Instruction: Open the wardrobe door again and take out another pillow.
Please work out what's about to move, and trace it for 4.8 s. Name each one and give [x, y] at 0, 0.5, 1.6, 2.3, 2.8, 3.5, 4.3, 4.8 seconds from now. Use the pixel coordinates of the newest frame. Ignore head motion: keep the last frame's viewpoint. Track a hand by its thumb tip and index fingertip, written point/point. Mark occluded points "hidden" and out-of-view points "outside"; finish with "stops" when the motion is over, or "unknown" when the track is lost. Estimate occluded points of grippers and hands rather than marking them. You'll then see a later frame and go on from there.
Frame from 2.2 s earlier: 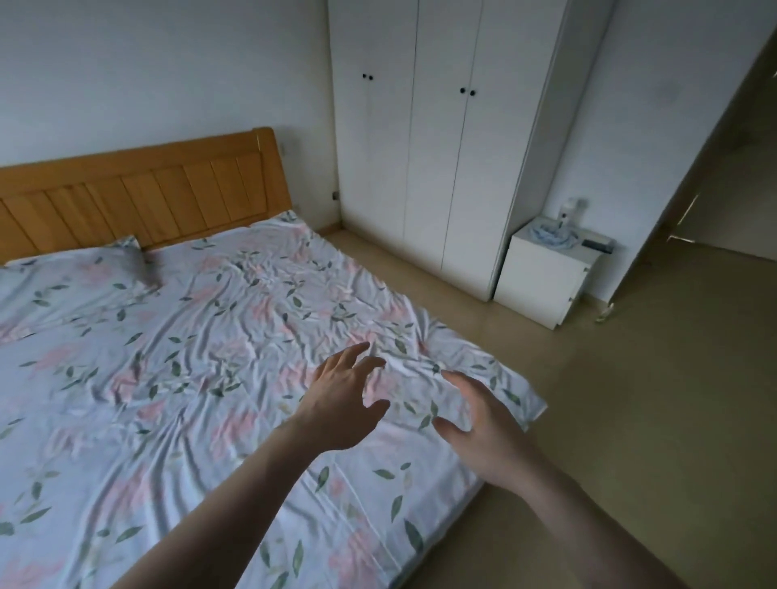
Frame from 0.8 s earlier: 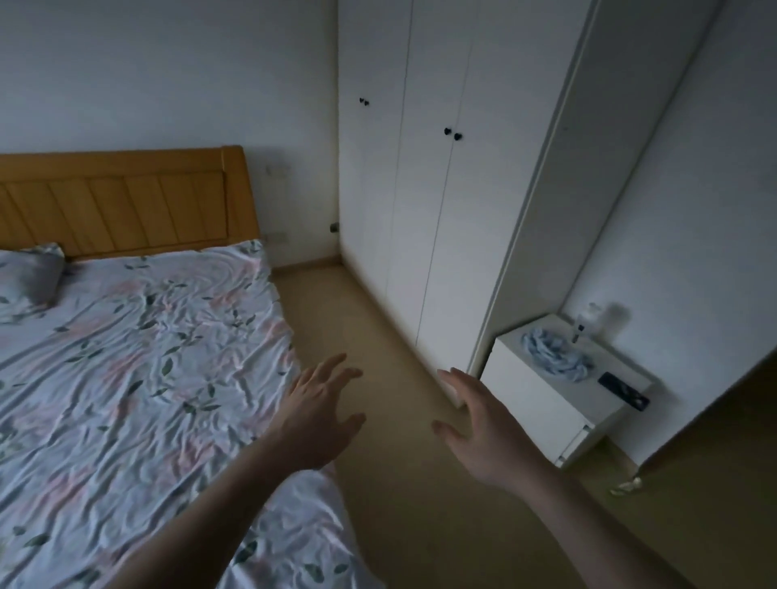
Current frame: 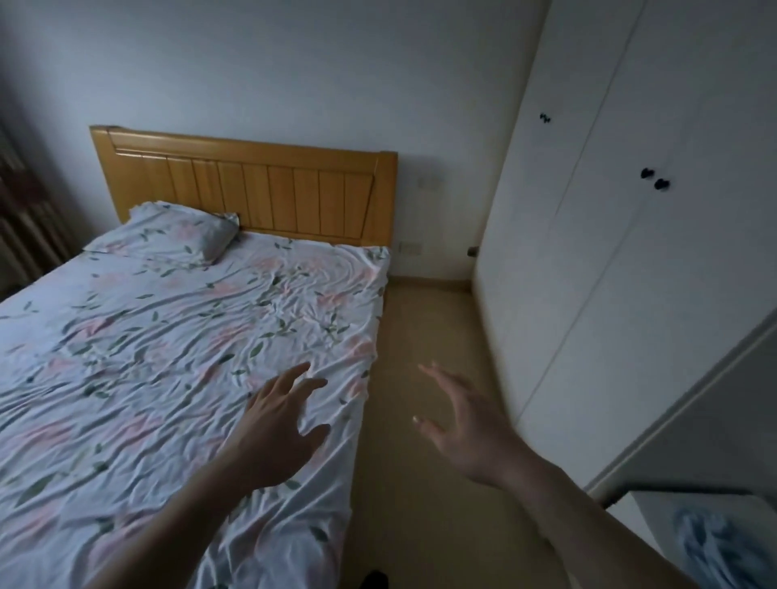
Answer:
white wardrobe door with black knob: [518, 141] [518, 141] [518, 141] [518, 141] [518, 141] [543, 118] [497, 120] [480, 118]
white wardrobe door with black knob: [562, 162] [562, 162] [562, 162] [562, 162] [562, 162] [562, 162] [562, 162] [571, 147]
left hand: [333, 426]/[328, 379] [386, 269]/[382, 246] [416, 163]/[415, 149] [479, 126]/[485, 114] [527, 117]/[536, 106] [523, 119]/[533, 112] [471, 99]/[466, 101] [461, 106]/[459, 86]
right hand: [416, 414]/[422, 359] [427, 263]/[431, 235] [452, 155]/[457, 142] [506, 119]/[517, 106] [530, 113]/[543, 103] [517, 114]/[528, 105] [507, 140]/[515, 136] [518, 154]/[526, 156]

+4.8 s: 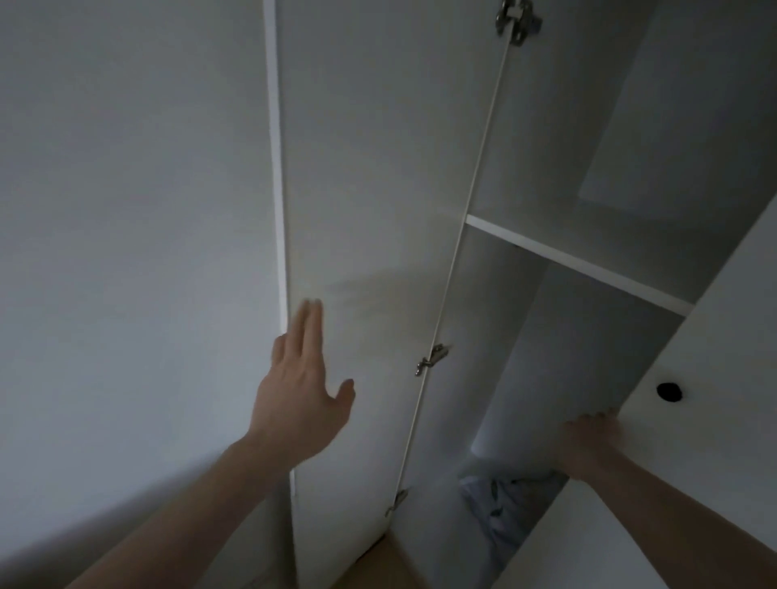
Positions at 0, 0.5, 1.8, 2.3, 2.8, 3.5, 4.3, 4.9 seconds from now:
white wardrobe door with black knob: [361, 310] [363, 344] stops
white wardrobe door with black knob: [710, 425] outside hidden outside outside stops
floral pillow: [507, 510] [507, 510] [507, 510] [507, 510] [507, 510] [507, 510] [507, 510] [521, 580]
left hand: [355, 377]/[316, 301] [453, 368]/[464, 328] [487, 479]/[501, 457] [527, 542]/[541, 518] [477, 530]/[490, 514] [473, 559]/[478, 543] outside/[472, 584] outside/[474, 567]

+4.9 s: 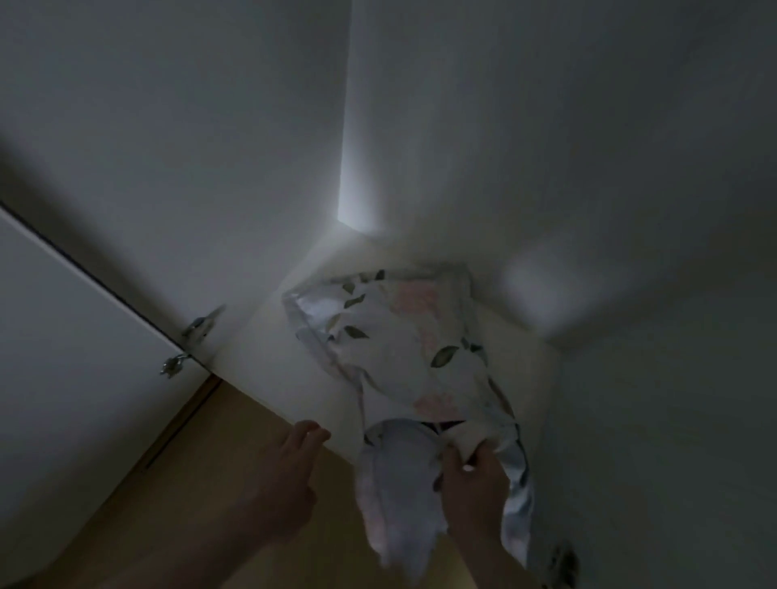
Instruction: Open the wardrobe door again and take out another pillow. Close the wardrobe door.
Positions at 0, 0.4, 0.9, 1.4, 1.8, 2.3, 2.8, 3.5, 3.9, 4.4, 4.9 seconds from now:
floral pillow: [425, 407] outside hidden hidden hidden hidden hidden hidden hidden hidden hidden
left hand: [311, 480]/[333, 421] outside/[367, 457] unknown
right hand: [449, 444]/[451, 461] [451, 515]/outside unknown

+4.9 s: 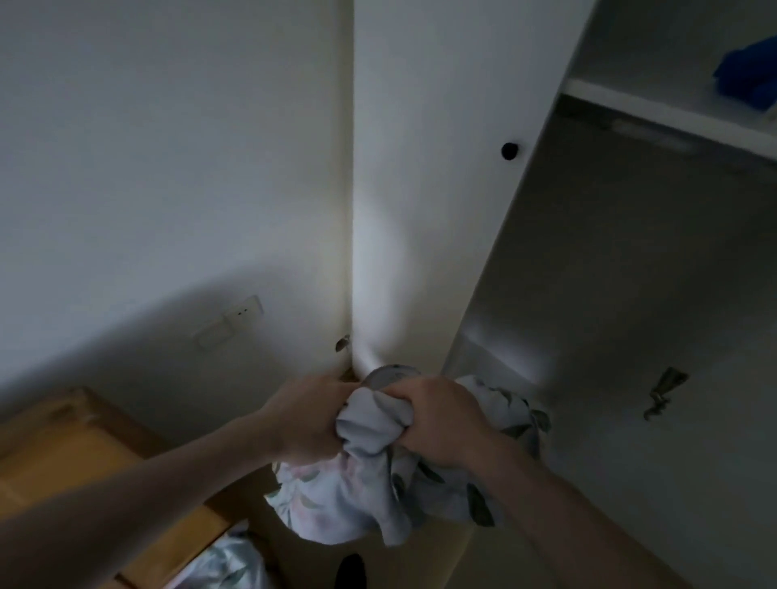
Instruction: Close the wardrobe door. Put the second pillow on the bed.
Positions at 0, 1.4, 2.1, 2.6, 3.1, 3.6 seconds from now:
white wardrobe door with black knob: [710, 474] outside [667, 290] [616, 217] [602, 190] [597, 190]
floral pillow: [388, 468] outside outside [319, 452] [385, 380] [420, 367]
left hand: [359, 431]/[368, 411] outside [286, 560]/[266, 558] [290, 394]/[271, 375] [357, 339]/[337, 326] [394, 332]/[377, 322]
right hand: [389, 422]/[375, 404] outside [535, 447]/[522, 426] [502, 314]/[501, 263] [502, 294]/[496, 252] [506, 284]/[500, 245]

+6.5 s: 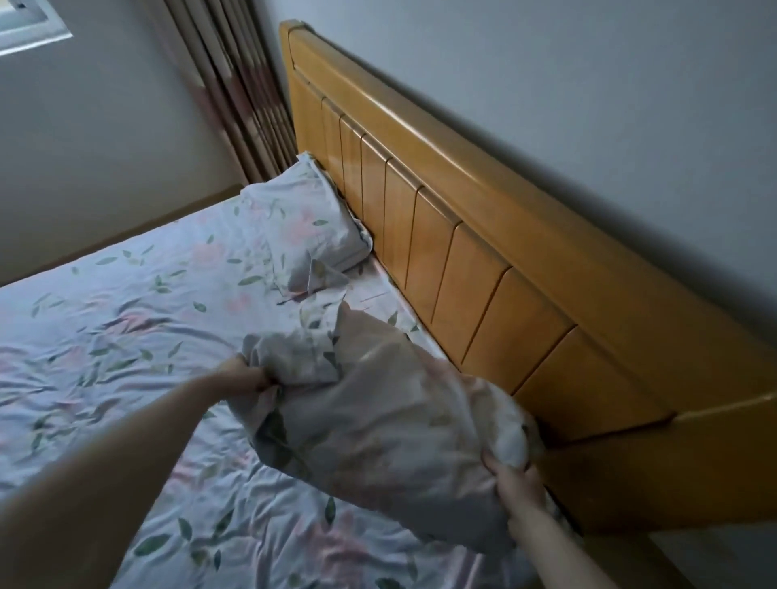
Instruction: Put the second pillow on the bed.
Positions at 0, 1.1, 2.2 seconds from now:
floral pillow: [388, 431] [412, 386] [398, 374]
left hand: [274, 387]/[264, 379] [372, 375]/[359, 378] [396, 447]/[389, 406]
right hand: [474, 445]/[501, 461] [445, 424]/[480, 433] [426, 426]/[445, 402]

